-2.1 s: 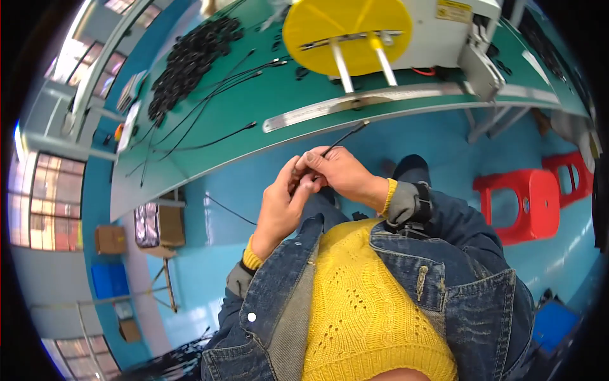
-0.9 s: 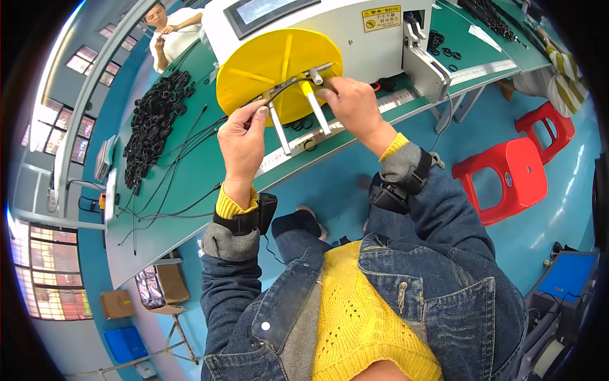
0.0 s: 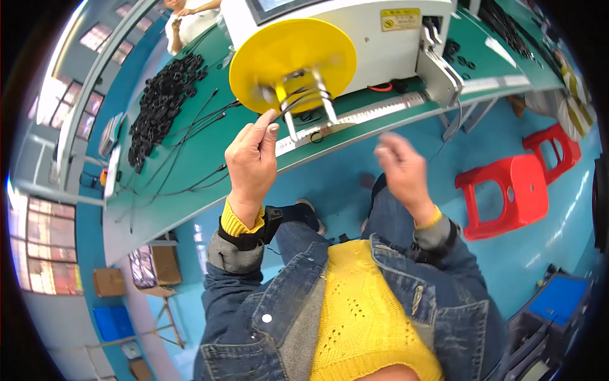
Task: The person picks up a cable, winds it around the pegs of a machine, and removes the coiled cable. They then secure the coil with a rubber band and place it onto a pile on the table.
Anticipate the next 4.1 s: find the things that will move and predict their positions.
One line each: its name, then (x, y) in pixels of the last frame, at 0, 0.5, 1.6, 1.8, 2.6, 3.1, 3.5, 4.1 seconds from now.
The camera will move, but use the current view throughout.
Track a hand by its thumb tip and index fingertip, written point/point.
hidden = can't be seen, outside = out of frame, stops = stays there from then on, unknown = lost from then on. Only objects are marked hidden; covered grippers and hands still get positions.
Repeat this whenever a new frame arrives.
black cable: (303, 98) (308, 104) (326, 103) (325, 112) (331, 202) (334, 210) stops
left hand: (280, 122)/(277, 108) (297, 121)/(292, 102) (310, 108)/(302, 85) (319, 115)/(311, 104) (317, 169)/(333, 181) (348, 195)/(349, 212) (349, 210)/(349, 216) (346, 224)/(343, 225)

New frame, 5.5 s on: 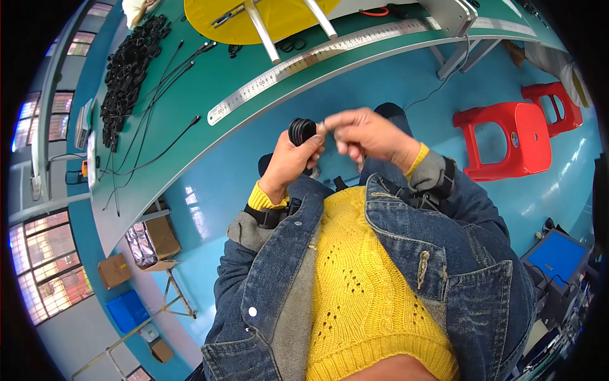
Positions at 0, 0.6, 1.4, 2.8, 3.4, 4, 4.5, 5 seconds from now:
black cable: (303, 135) (309, 134) (191, 120) hidden hidden hidden hidden hidden
black cable: (154, 158) (154, 158) (154, 158) (302, 33) (270, 12) (274, 25) (285, 36) (285, 32)
left hand: (320, 136)/(320, 139) (330, 150)/(324, 136) (211, 131)/(215, 135) (283, 33)/(279, 27) (249, 22)/(249, 20) (245, 37)/(239, 23) (259, 51)/(253, 26) (303, 33)/(288, 10)
right hand: (333, 134)/(329, 136) (324, 141)/(323, 124) (334, 164)/(342, 159) (347, 21)/(347, 10) (343, 33)/(347, 34) (354, 91)/(359, 92) (353, 86)/(358, 87) (317, 35)/outside

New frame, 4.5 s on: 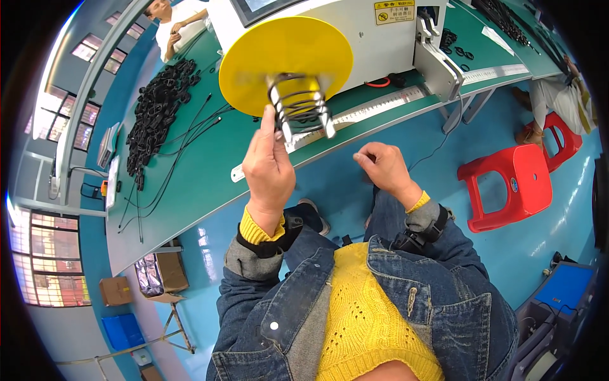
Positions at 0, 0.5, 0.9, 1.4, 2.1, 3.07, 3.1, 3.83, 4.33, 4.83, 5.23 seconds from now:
black cable: (301, 105) (300, 102) (304, 104) (319, 111) (338, 186) (333, 197) (334, 197) (319, 201) (318, 213) (309, 202) (302, 193)
left hand: (279, 131)/(274, 109) (313, 120)/(302, 97) (314, 122)/(285, 88) (314, 122)/(298, 104) (342, 198)/(331, 193) (353, 226)/(347, 230) (351, 222)/(346, 227) (327, 209)/(328, 212) (326, 226)/(320, 228) (178, 363)/(186, 368) outside
right hand: (356, 157)/(361, 157) (325, 115)/(336, 76) (318, 121)/(327, 62) (318, 123)/(325, 81) (345, 187)/(351, 174) (337, 209)/(337, 201) (336, 206)/(335, 198) (318, 200)/(314, 190) (320, 215)/(301, 200) (313, 135)/(313, 126) (320, 113)/(321, 113)

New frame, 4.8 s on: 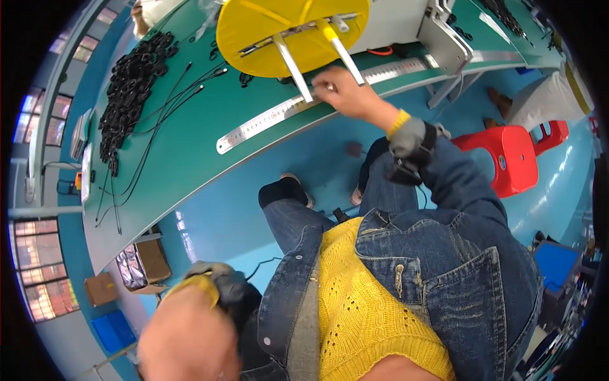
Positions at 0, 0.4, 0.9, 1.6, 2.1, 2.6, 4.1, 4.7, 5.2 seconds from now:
black cable: (305, 171) (297, 163) (287, 151) (319, 159) (344, 158) (321, 164) hidden hidden hidden
black rubber band: hidden hidden (319, 135) (334, 152) (351, 174) (336, 160) hidden hidden hidden
left hand: (189, 380)/outside outside (302, 142)/(302, 142) (341, 170)/(336, 172) (355, 176)/(350, 163) (322, 161)/(346, 157) (88, 125)/(98, 120) (249, 258)/(243, 256) (159, 124)/(157, 125)
right hand: (318, 98)/(317, 89) (322, 78)/(322, 78) (324, 126)/(323, 136) (351, 153)/(334, 141) (348, 178)/(333, 151) (353, 159)/(344, 155) (344, 188)/(351, 190) (340, 187)/(345, 188) (344, 184)/(349, 185)

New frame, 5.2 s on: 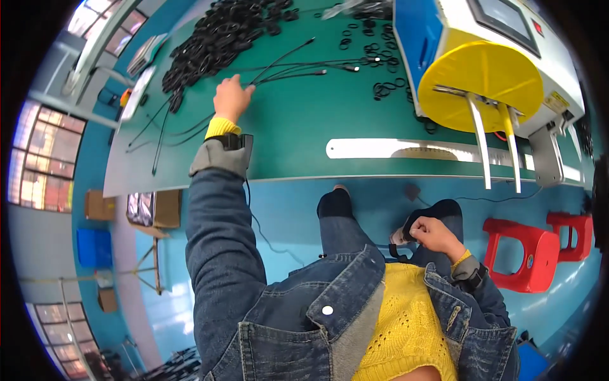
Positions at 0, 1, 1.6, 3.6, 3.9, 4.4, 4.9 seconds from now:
black cable: (249, 84) (278, 235) (428, 239) (505, 139) (515, 150) (512, 139) (505, 145)
left hand: (245, 86)/(241, 86) (266, 216)/(271, 214) (399, 235)/(408, 224) (453, 138)/(456, 122) (467, 153)/(478, 135) (489, 158)/(493, 136) (489, 152)/(479, 108)
right hand: (412, 233)/(414, 235) (389, 247)/(370, 201) (462, 231)/(470, 217) unknown

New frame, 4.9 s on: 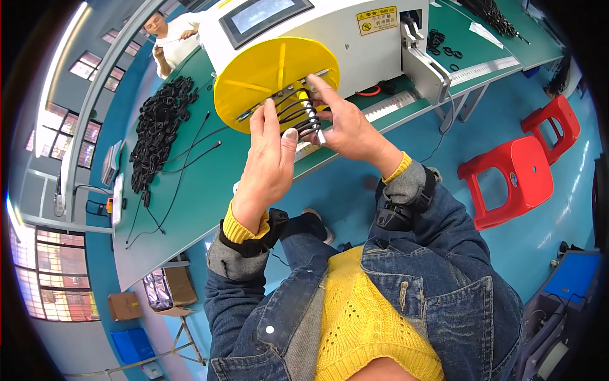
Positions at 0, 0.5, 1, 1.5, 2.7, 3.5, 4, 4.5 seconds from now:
black cable: (301, 114) (307, 120) (340, 206) (341, 226) (340, 228) (322, 213) (286, 186) (285, 143)
left hand: (290, 131)/(272, 105) (303, 131)/(291, 127) (344, 213)/(331, 212) (343, 208)/(359, 210) (354, 231)/(353, 242) (337, 224)/(337, 224) (310, 189)/(309, 187) (296, 146)/(292, 145)
right hand: (303, 137)/(310, 81) (306, 129)/(318, 107) (347, 203)/(354, 189) (346, 215)/(351, 203) (345, 219)/(345, 212) (330, 197)/(323, 187) (299, 142)/(300, 138) (323, 125)/(320, 128)

